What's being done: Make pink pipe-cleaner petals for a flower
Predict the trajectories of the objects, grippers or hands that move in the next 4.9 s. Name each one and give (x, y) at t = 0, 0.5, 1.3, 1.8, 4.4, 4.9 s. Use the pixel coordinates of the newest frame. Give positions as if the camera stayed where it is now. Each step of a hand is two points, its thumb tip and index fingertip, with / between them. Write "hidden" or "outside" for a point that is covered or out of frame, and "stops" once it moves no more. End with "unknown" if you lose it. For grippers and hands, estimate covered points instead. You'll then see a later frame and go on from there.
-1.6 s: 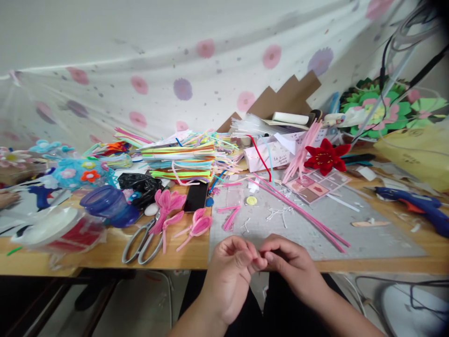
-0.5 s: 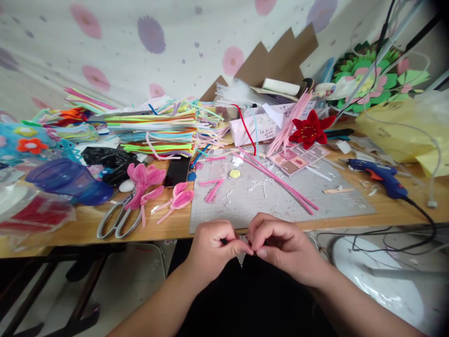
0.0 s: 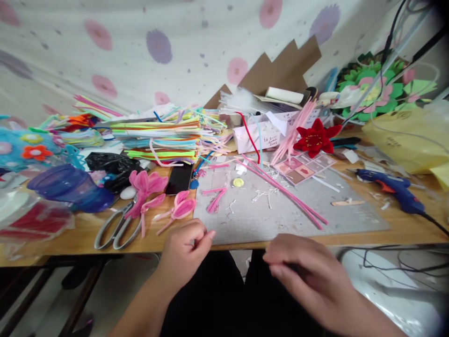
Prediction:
long pink pipe cleaner: (289, 195) (289, 195) (289, 195) (289, 195) (303, 152) (275, 234)
bunch of short pink pipe-cleaner pieces: (216, 200) (219, 191) (234, 222) (232, 221) (214, 212) (214, 212)
left hand: (209, 231)/(196, 250) (216, 203)/(217, 199) (234, 218)/(237, 218) (227, 223)/(225, 231) unknown

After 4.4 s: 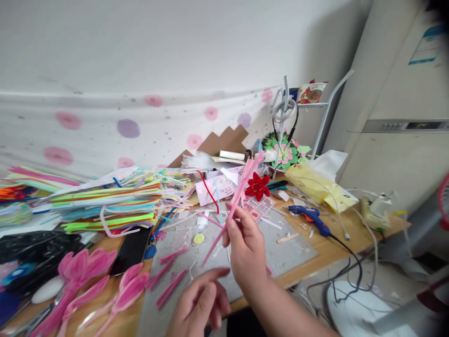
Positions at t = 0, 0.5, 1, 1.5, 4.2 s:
long pink pipe cleaner: (232, 213) (221, 295) (204, 313) (198, 310) outside
right hand: (229, 219)/(224, 208) (229, 282)/(224, 312) (215, 319)/outside (205, 335)/outside unknown

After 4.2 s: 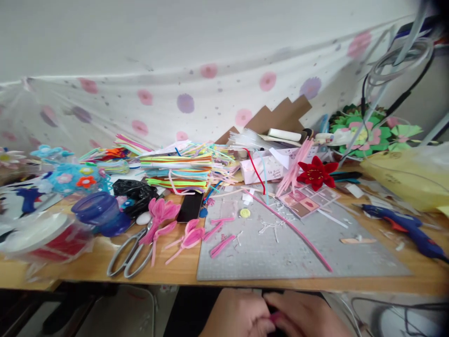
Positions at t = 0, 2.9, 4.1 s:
long pink pipe cleaner: (274, 318) (263, 284) (121, 257)

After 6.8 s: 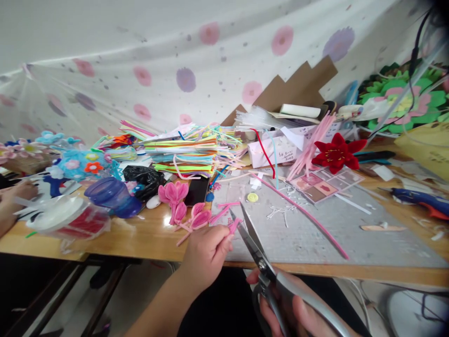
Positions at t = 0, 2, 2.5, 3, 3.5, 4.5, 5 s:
large silver scissors: (270, 279) hidden (383, 239) (378, 237) (376, 239) (373, 244) (370, 243)
long pink pipe cleaner: (233, 227) (237, 243) (264, 222) stops
bunch of short pink pipe-cleaner pieces: (229, 228) (229, 228) (229, 228) (229, 228) (229, 228) (229, 218) (218, 207)
short pink pipe-cleaner piece: (228, 205) (228, 205) (228, 205) (228, 205) (220, 196) hidden hidden
left hand: (228, 235)/(228, 250) (251, 214)/(242, 223) (251, 192)/(249, 198) (228, 205)/(230, 202) (214, 201)/(213, 204) (225, 222)/(227, 219) (216, 211)/(220, 209)

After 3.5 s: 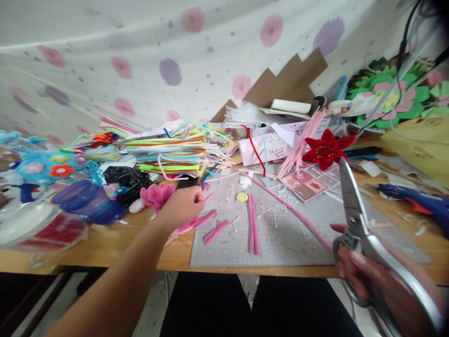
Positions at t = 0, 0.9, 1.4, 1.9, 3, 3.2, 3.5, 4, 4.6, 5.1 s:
large silver scissors: (364, 241) (361, 245) (358, 244) (359, 238) (363, 240) (363, 237) (367, 237) (400, 247) (414, 239) (408, 242)
long pink pipe cleaner: (296, 213) (296, 213) (296, 213) (296, 213) (296, 213) (296, 213) (296, 213) (315, 196) (343, 137) (283, 266)
bunch of short pink pipe-cleaner pieces: (217, 231) (217, 220) (205, 209) hidden hidden hidden hidden hidden hidden (203, 219)
left hand: (201, 203)/(200, 206) (213, 225)/(214, 221) (203, 213)/(208, 210) (213, 212)/(216, 218) (211, 212)/(215, 216) (210, 212)/(217, 217) (239, 195)/(241, 200) (274, 180)/(276, 187) (273, 173)/(269, 176) (286, 251)/(276, 252)

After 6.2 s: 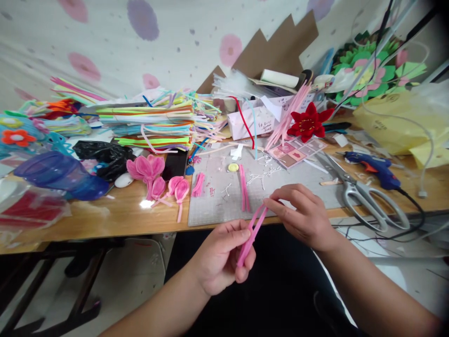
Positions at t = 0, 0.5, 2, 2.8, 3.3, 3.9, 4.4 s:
long pink pipe cleaner: (253, 234) (261, 230) (278, 224) (276, 229) (280, 229) (283, 223) (282, 237)
left hand: (250, 230)/(251, 238) (262, 252)/(258, 252) (272, 262)/(264, 265) (275, 262)/(260, 268) (274, 261)/(266, 269) (274, 258)/(263, 268) (279, 266)/(256, 270)
right hand: (280, 209)/(263, 205) (281, 205)/(268, 198) (300, 173)/(273, 184) (304, 177)/(272, 191) (311, 179)/(290, 198) (316, 175)/(284, 184) (307, 181)/(304, 211)

